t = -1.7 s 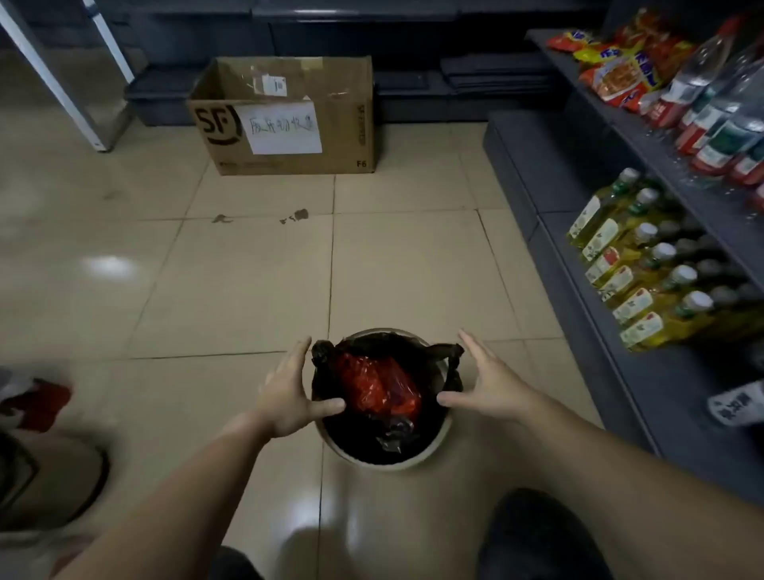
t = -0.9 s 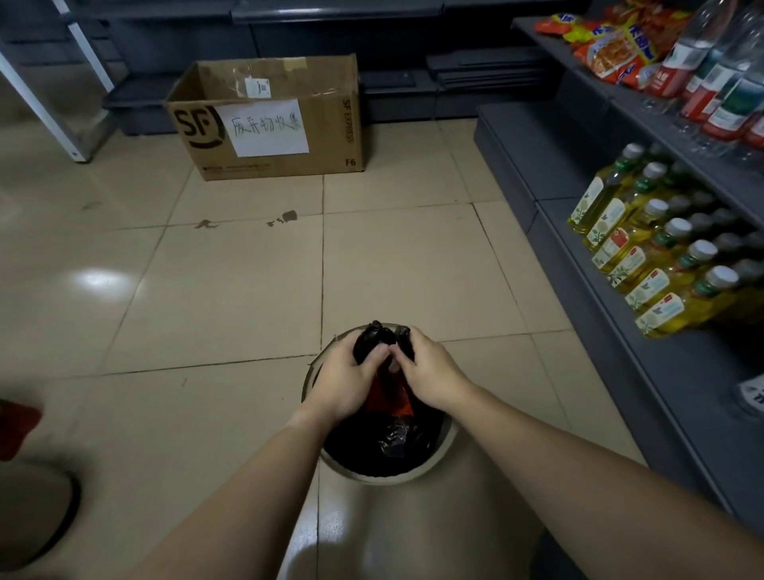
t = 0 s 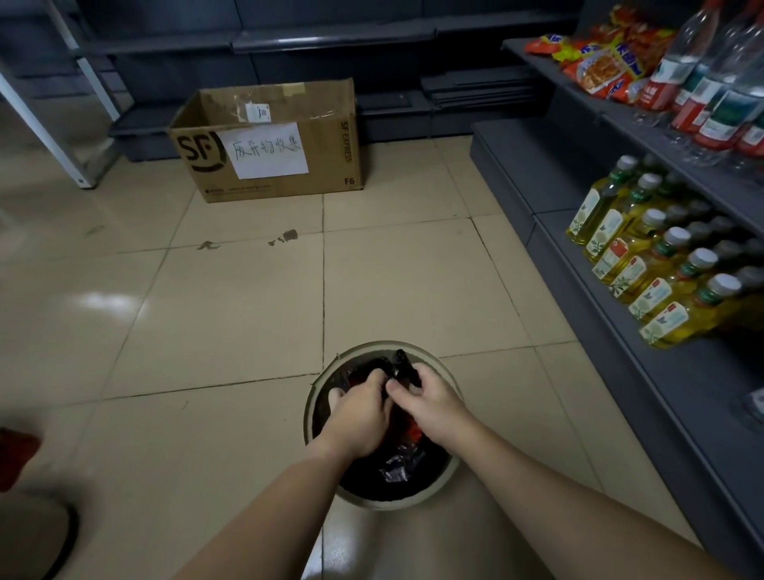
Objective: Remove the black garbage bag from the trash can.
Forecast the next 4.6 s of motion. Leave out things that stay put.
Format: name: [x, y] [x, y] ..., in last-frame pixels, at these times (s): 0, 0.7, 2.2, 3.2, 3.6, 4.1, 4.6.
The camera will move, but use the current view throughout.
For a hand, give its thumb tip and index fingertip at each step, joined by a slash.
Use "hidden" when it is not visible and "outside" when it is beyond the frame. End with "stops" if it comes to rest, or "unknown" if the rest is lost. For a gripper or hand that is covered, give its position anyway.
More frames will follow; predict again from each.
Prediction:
left hand: [392, 386]/[388, 394] [377, 389]/[389, 385] [381, 388]/[382, 389] [374, 373]/[376, 379] [344, 367]/[340, 373] [337, 380]/[333, 388] [385, 388]/[385, 388]
right hand: [384, 377]/[388, 372] [405, 366]/[390, 371] [389, 386]/[384, 386] [415, 405]/[408, 413] [451, 437]/[442, 446] [496, 445]/[488, 455] [401, 380]/[398, 380]

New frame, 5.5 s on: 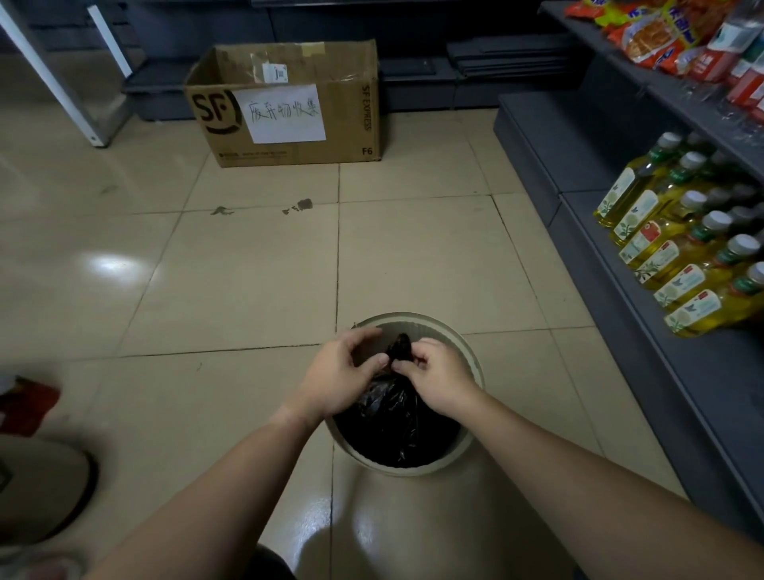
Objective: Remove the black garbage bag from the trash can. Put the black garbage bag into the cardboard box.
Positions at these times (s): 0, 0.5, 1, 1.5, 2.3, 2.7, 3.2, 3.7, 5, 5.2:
black garbage bag: [400, 413] [395, 408] [394, 368] outside hidden outside outside outside outside outside
left hand: [382, 357]/[380, 334] [349, 396]/[331, 347] [351, 381]/[328, 343] outside/[207, 92] outside outside outside outside outside outside
right hand: [393, 363]/[408, 375] [402, 359]/[427, 371] [404, 314]/[414, 322] outside outside outside outside outside outside outside

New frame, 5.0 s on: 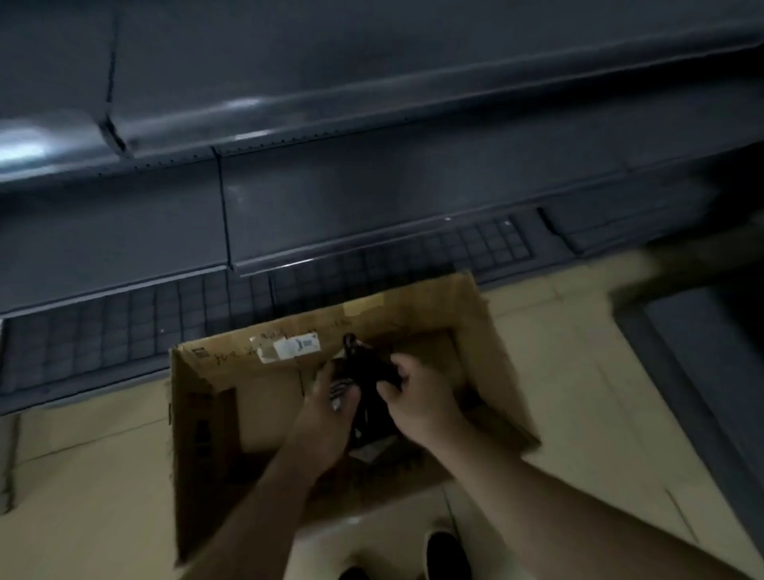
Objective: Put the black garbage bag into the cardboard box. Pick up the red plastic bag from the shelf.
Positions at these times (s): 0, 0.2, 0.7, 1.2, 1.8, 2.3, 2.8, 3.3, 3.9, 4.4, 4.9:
black garbage bag: [365, 395] [427, 442] hidden hidden hidden hidden hidden hidden hidden hidden hidden
left hand: [355, 390]/[347, 371] [500, 267]/[446, 210] unknown
right hand: [378, 380]/[389, 352] [531, 296]/[546, 262] unknown

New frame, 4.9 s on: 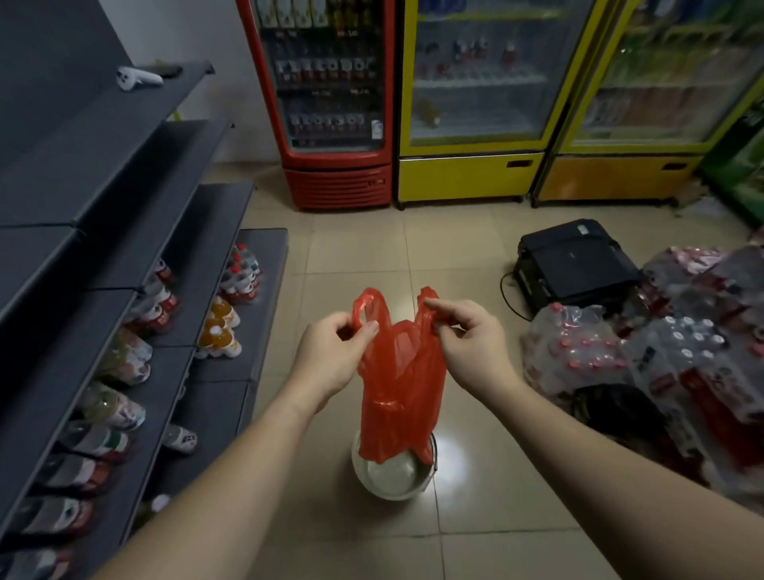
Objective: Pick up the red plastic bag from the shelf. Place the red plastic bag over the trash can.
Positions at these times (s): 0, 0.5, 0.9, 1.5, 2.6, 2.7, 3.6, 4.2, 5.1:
red plastic bag: [400, 383] [401, 441] [391, 445] [396, 470] [395, 470] [395, 469] [396, 479] stops
left hand: [376, 320]/[375, 337] [367, 406]/[367, 416] [364, 422]/[365, 428] [356, 461]/[358, 467] [365, 467]/[361, 467] [362, 467]/[361, 467] [362, 513]/[342, 478] [354, 509]/[351, 500] [356, 515]/[347, 473]
right hand: [441, 323]/[424, 300] [430, 399]/[419, 386] [420, 418]/[413, 408] [437, 454]/[430, 445] [430, 463]/[439, 450] [431, 469]/[436, 455] [439, 501]/[447, 471] [438, 490]/[446, 467] [438, 496]/[441, 462]

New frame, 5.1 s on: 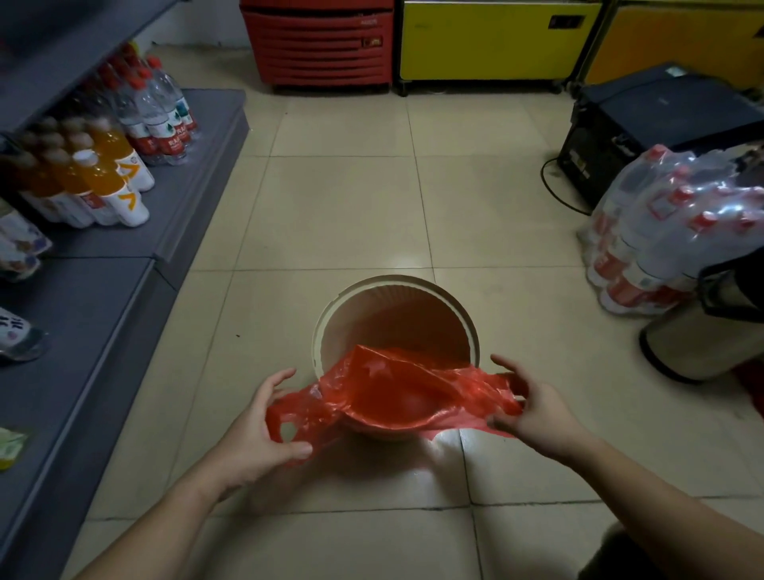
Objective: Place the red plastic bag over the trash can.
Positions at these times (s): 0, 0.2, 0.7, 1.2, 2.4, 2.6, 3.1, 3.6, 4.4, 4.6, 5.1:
red plastic bag: [394, 395] [396, 394] [394, 398] [392, 368] [387, 410] [386, 412] [387, 408] [393, 434] [392, 427] [391, 422] [391, 416]
round beige trash can: [395, 352] [395, 352] [395, 352] [395, 352] [382, 379] [383, 380] [384, 392] [390, 426] [389, 422] stops
left hand: [313, 456]/[299, 376] [319, 409]/[311, 380] [299, 399]/[298, 403] [295, 351]/[296, 358] [328, 375]/[323, 369] [323, 369]/[311, 375] [314, 343]/[310, 347] [316, 359]/[314, 364] [341, 348]/[336, 355] [342, 337]/[337, 347] [343, 334]/[341, 341]
right hand: [487, 422]/[490, 359] [477, 398]/[483, 361] [496, 383]/[486, 376] [488, 330]/[481, 326] [450, 366]/[447, 350] [452, 368]/[455, 368] [460, 340]/[461, 346] [464, 366]/[460, 355] [440, 352]/[443, 356] [445, 341]/[448, 344] [440, 334]/[443, 342]

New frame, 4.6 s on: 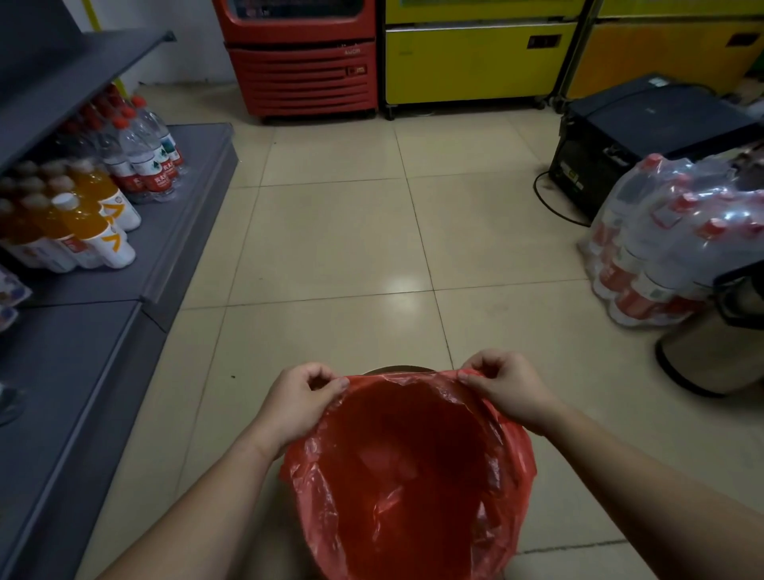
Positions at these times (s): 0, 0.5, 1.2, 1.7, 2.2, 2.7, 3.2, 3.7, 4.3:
red plastic bag: [406, 476] [406, 467] [407, 473] [402, 469] [396, 447] stops
round beige trash can: [403, 474] [403, 467] [405, 473] [402, 470] [396, 447] stops
left hand: [346, 380]/[341, 393] [346, 375]/[344, 384] [319, 391]/[321, 409] [298, 437]/[300, 448] [293, 422]/[296, 443] [310, 436]/[301, 449] [307, 442]/[309, 453] [297, 436]/[307, 447] [303, 429]/[305, 440]
right hand: [459, 378]/[462, 380] [452, 369]/[455, 377] [476, 385]/[473, 375] [483, 407]/[504, 432] [486, 388]/[500, 416] [469, 391]/[480, 385] [484, 385]/[494, 408] [486, 378]/[495, 407] [489, 374]/[493, 395]

